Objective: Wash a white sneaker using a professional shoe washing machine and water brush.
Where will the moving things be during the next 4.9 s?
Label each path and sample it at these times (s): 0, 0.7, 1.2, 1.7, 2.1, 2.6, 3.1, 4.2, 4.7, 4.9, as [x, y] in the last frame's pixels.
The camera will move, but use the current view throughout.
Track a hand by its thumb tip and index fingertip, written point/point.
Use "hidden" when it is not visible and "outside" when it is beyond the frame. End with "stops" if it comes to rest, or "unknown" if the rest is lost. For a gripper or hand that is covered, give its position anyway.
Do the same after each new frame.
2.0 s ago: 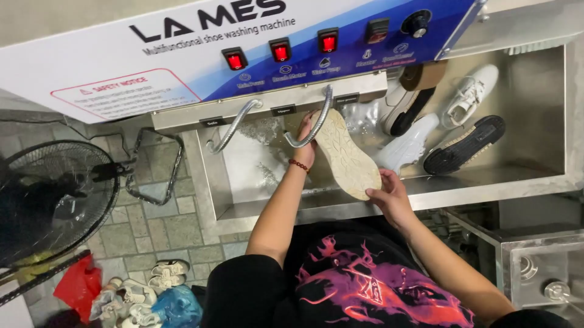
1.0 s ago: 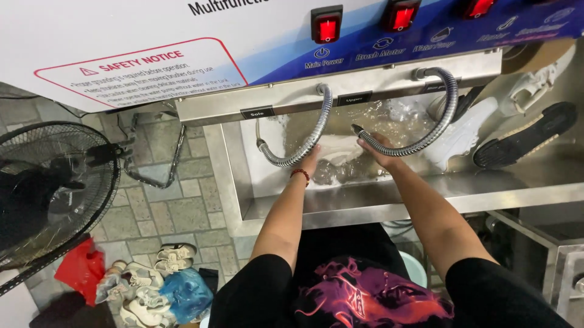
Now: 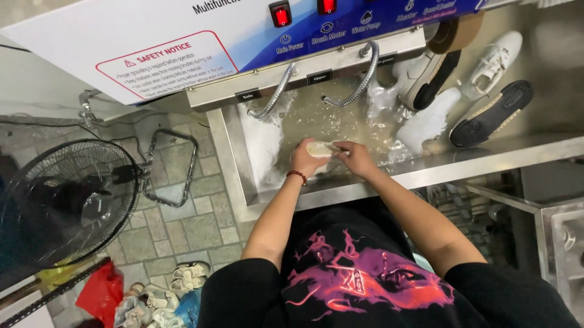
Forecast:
off-white sneaker: [322, 149] [360, 126] [341, 136] [308, 146] [307, 144] [329, 139] [337, 120] [329, 112] [323, 111] [325, 102]
left hand: [328, 160]/[314, 139] [343, 168]/[320, 137] [344, 154]/[324, 134] [304, 174]/[306, 139] [304, 168]/[312, 142] [309, 134]/[333, 130] [311, 109]/[334, 103] [297, 75]/[308, 78] [303, 76]/[310, 73] [310, 78]/[312, 78]
right hand: [337, 154]/[336, 142] [373, 136]/[360, 117] [358, 147]/[347, 133] [334, 145]/[327, 148] [341, 152]/[337, 146] [351, 141]/[364, 139] [355, 111]/[338, 104] [355, 71]/[337, 67] [362, 52]/[339, 44] [365, 45]/[341, 38]

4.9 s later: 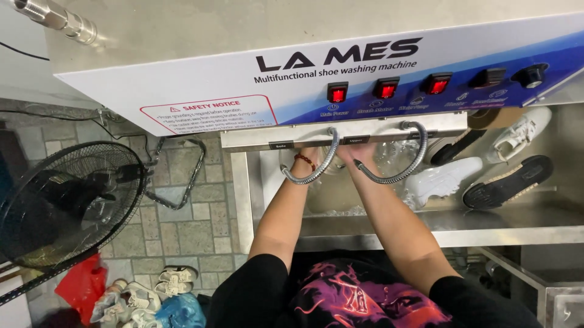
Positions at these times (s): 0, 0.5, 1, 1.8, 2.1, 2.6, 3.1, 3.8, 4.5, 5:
off-white sneaker: [330, 155] [330, 156] [332, 156] [334, 160] [331, 159] [328, 160] [324, 159] [327, 163] [324, 170] [326, 172]
left hand: [318, 125]/[320, 122] [314, 127]/[317, 126] [319, 126]/[321, 124] [321, 129]/[322, 125] [319, 134]/[320, 131] [309, 132]/[314, 127] [319, 142]/[321, 135] [320, 145]/[319, 133] [321, 173]/[313, 144] [297, 127]/[303, 121]
right hand: [376, 116]/[354, 106] [374, 123]/[358, 111] [377, 117]/[355, 108] [383, 124]/[361, 116] [381, 122]/[359, 114] [381, 120]/[356, 111] [383, 121]/[362, 110] [378, 126]/[354, 117] [351, 144]/[341, 144] [354, 160]/[345, 161]

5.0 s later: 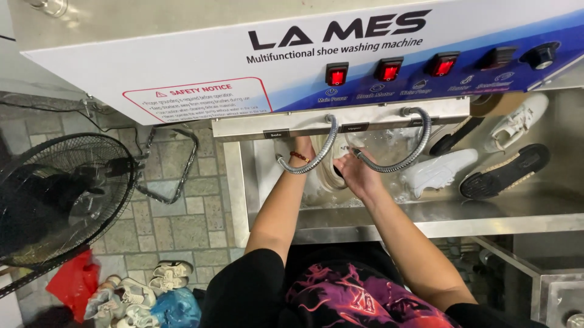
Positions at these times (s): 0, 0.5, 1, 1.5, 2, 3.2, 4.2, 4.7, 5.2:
off-white sneaker: [328, 159] [330, 158] [336, 159] [334, 154] [323, 151] [317, 145] [315, 141] stops
left hand: [299, 114]/[304, 109] [291, 115]/[306, 109] [293, 119]/[309, 114] [297, 110]/[303, 106] [304, 119]/[306, 113] [304, 123]/[310, 115] [303, 129]/[309, 121] [303, 127]/[308, 116] [303, 129]/[315, 122]
right hand: [357, 146]/[348, 147] [356, 141]/[343, 135] [372, 139]/[332, 134] [373, 114]/[348, 106] [368, 104]/[348, 93] [361, 113]/[346, 109] [318, 135]/[321, 127] [319, 133]/[319, 122] [319, 134]/[323, 129]

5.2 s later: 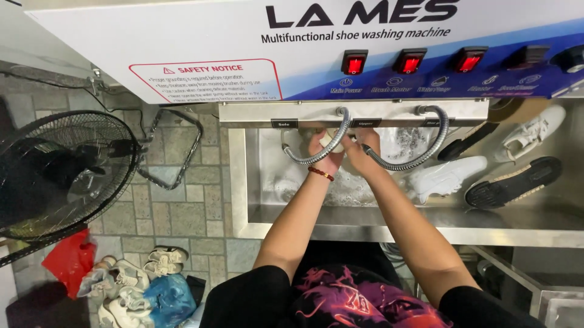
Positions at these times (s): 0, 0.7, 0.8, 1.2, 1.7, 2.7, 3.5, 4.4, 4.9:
off-white sneaker: [334, 138] [343, 145] [347, 143] [351, 141] [360, 138] [351, 142] [352, 142] [360, 159] [367, 153]
left hand: [322, 130]/[334, 124] [352, 165]/[339, 131] [351, 160]/[341, 126] [355, 150]/[350, 133] [360, 135]/[355, 126] [360, 135]/[342, 131] [361, 137]/[343, 138] [354, 126]/[348, 128] [340, 115]/[342, 117]
right hand: [340, 136]/[344, 131] [344, 159]/[342, 144] [358, 144]/[368, 127] [369, 130]/[351, 130] [373, 121]/[357, 121] [366, 133]/[348, 131] [368, 135]/[343, 130] [378, 159]/[351, 160] [391, 154]/[364, 151]

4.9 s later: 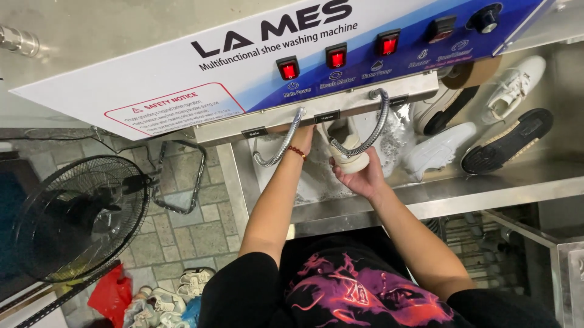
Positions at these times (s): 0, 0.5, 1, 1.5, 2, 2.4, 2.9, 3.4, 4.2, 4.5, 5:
off-white sneaker: [343, 146] [336, 144] [339, 150] [338, 153] [338, 158] [335, 157] [336, 158] [336, 152] [339, 159] [334, 158] [334, 159]
left hand: [313, 114]/[317, 115] [311, 114]/[310, 115] [311, 117]/[311, 115] [311, 117]/[314, 119] [319, 135]/[318, 125] [324, 130]/[320, 119] [326, 126]/[323, 117] [321, 123]/[320, 115] [319, 138]/[322, 130] [318, 126]/[317, 121] [322, 124]/[322, 119]
right hand: [362, 144]/[336, 146] [355, 140]/[327, 146] [359, 145]/[328, 152] [359, 147]/[329, 153] [360, 161]/[330, 168] [355, 162]/[327, 169] [355, 163]/[328, 168] [359, 155]/[330, 160] [364, 165]/[332, 168] [358, 160]/[327, 167] [354, 165]/[325, 171]

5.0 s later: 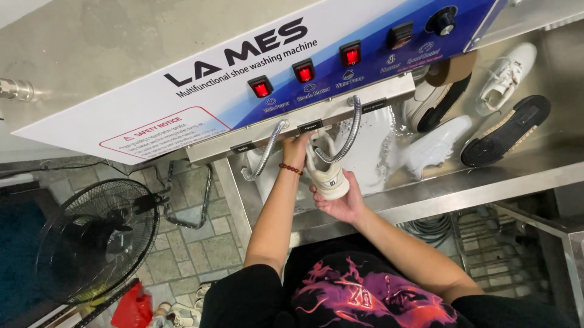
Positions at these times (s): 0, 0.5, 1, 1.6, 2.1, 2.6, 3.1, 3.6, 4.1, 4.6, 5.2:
off-white sneaker: [324, 164] [325, 165] [327, 161] [332, 152] [331, 157] [332, 158] [333, 168] [332, 158] [335, 156] [329, 172] [311, 172]
left hand: [311, 131]/[311, 126] [317, 130]/[316, 126] [316, 131]/[316, 126] [308, 132]/[311, 125] [311, 139]/[315, 133] [317, 136]/[318, 132] [320, 146]/[322, 135] [314, 130]/[318, 124] [317, 129]/[322, 124] [314, 159]/[315, 153] [315, 194]/[303, 188]
right hand: [341, 169]/[314, 176] [342, 170]/[314, 178] [348, 167]/[318, 172] [353, 152]/[324, 159] [350, 158]/[321, 165] [348, 159]/[319, 166] [354, 174]/[328, 184] [347, 161]/[321, 169] [351, 162]/[323, 168] [350, 172]/[332, 180] [334, 172]/[324, 170]

